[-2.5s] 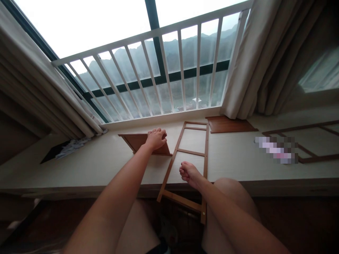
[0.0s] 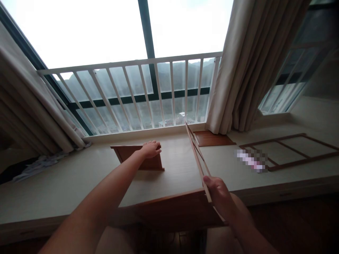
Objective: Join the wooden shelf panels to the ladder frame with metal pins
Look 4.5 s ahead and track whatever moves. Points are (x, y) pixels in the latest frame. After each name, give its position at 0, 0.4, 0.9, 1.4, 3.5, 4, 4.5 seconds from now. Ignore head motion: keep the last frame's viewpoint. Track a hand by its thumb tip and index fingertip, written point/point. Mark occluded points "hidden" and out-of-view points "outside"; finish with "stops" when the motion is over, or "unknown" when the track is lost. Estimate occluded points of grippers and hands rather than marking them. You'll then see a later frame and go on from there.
wooden ladder frame with attached shelf: (202, 169) (204, 174) (177, 168) (174, 170) hidden (158, 129) (161, 108)
wooden shelf panel: (135, 157) (144, 160) (144, 158) (145, 158) hidden (90, 242) (109, 209)
left hand: (161, 151)/(159, 148) (158, 151)/(159, 151) (161, 149)/(159, 150) (156, 142)/(155, 143) (115, 230)/(123, 212) (145, 180)/(143, 170) (153, 159)/(149, 164)
right hand: (204, 177)/(208, 194) (219, 195)/(209, 215) (177, 198)/(179, 214) (175, 209)/(178, 221) unknown

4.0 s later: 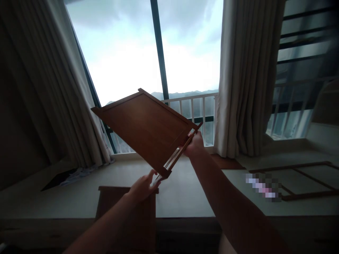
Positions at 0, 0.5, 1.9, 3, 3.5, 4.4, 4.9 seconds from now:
wooden ladder frame with attached shelf: (169, 148) (172, 135) hidden (180, 169) (182, 174) (186, 169) (186, 171)
wooden shelf panel: (126, 215) (142, 189) (147, 195) (162, 186) (154, 188) (156, 190) (152, 196)
left hand: (160, 182)/(158, 177) (165, 165)/(163, 169) (158, 150)/(156, 156) (174, 157)/(172, 163) (159, 156)/(157, 164) (178, 174)/(173, 181) (179, 178)/(173, 185)
right hand: (196, 127)/(193, 135) (187, 113)/(186, 117) unknown

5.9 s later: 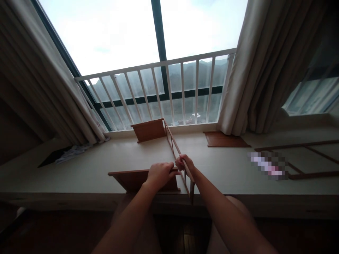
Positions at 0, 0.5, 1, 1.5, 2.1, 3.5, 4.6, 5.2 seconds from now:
wooden shelf panel: (140, 181) (143, 184) (144, 183) (147, 182) (152, 176) (155, 175) stops
left hand: (180, 173)/(172, 170) (182, 170)/(179, 164) (183, 166)/(180, 160) (189, 166)/(179, 153) (187, 166)/(182, 152) (188, 165)/(184, 150) (190, 164)/(185, 149) (191, 164)/(184, 150)
right hand: (180, 155)/(183, 165) (178, 155)/(179, 163) (179, 154)/(181, 162) (180, 152)/(182, 161) (184, 152)/(183, 161) (186, 154)/(185, 153) (194, 160)/(194, 160) (190, 161)/(193, 164)

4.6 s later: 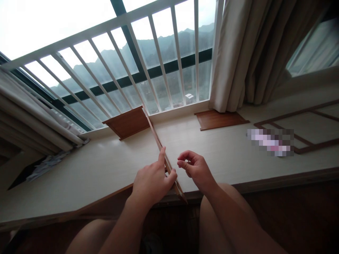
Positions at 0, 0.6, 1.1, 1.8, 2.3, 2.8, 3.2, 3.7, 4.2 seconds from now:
wooden shelf panel: (120, 199) (121, 198) (119, 198) (117, 204) (115, 209) stops
small metal screw pin: (179, 163) (173, 167) (171, 167) (171, 167) (171, 168) (171, 168) (171, 168) (171, 168) hidden
right hand: (178, 161)/(179, 160) (172, 165)/(178, 166) (170, 167)/(174, 166) (171, 166)/(171, 167) (170, 166)/(173, 169) (168, 164)/(173, 173) (174, 159)/(176, 174) (173, 169)/(174, 167) (175, 159)/(174, 171)

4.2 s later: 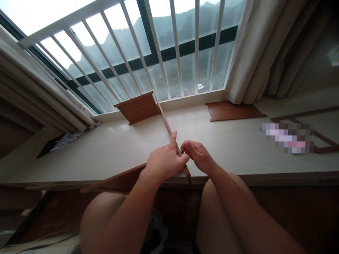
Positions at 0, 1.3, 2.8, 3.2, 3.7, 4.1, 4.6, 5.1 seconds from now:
right hand: (186, 142)/(183, 154) (197, 149)/(199, 147) (196, 145)/(195, 144) (195, 146)/(195, 146) (195, 149)/(195, 147) (194, 146)/(194, 147) (193, 142)/(195, 149) (195, 142)/(194, 145)

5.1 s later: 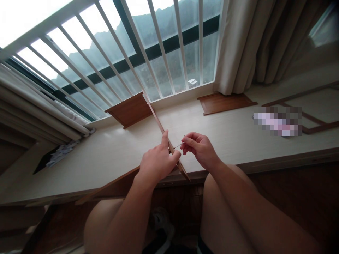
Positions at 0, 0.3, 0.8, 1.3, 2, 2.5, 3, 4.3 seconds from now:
right hand: (185, 139)/(185, 142) (185, 140)/(185, 142) (183, 138)/(183, 150) (186, 140)/(183, 142) (185, 142)/(181, 142) (184, 140)/(180, 144) (186, 133)/(184, 145) (182, 137)/(187, 152)

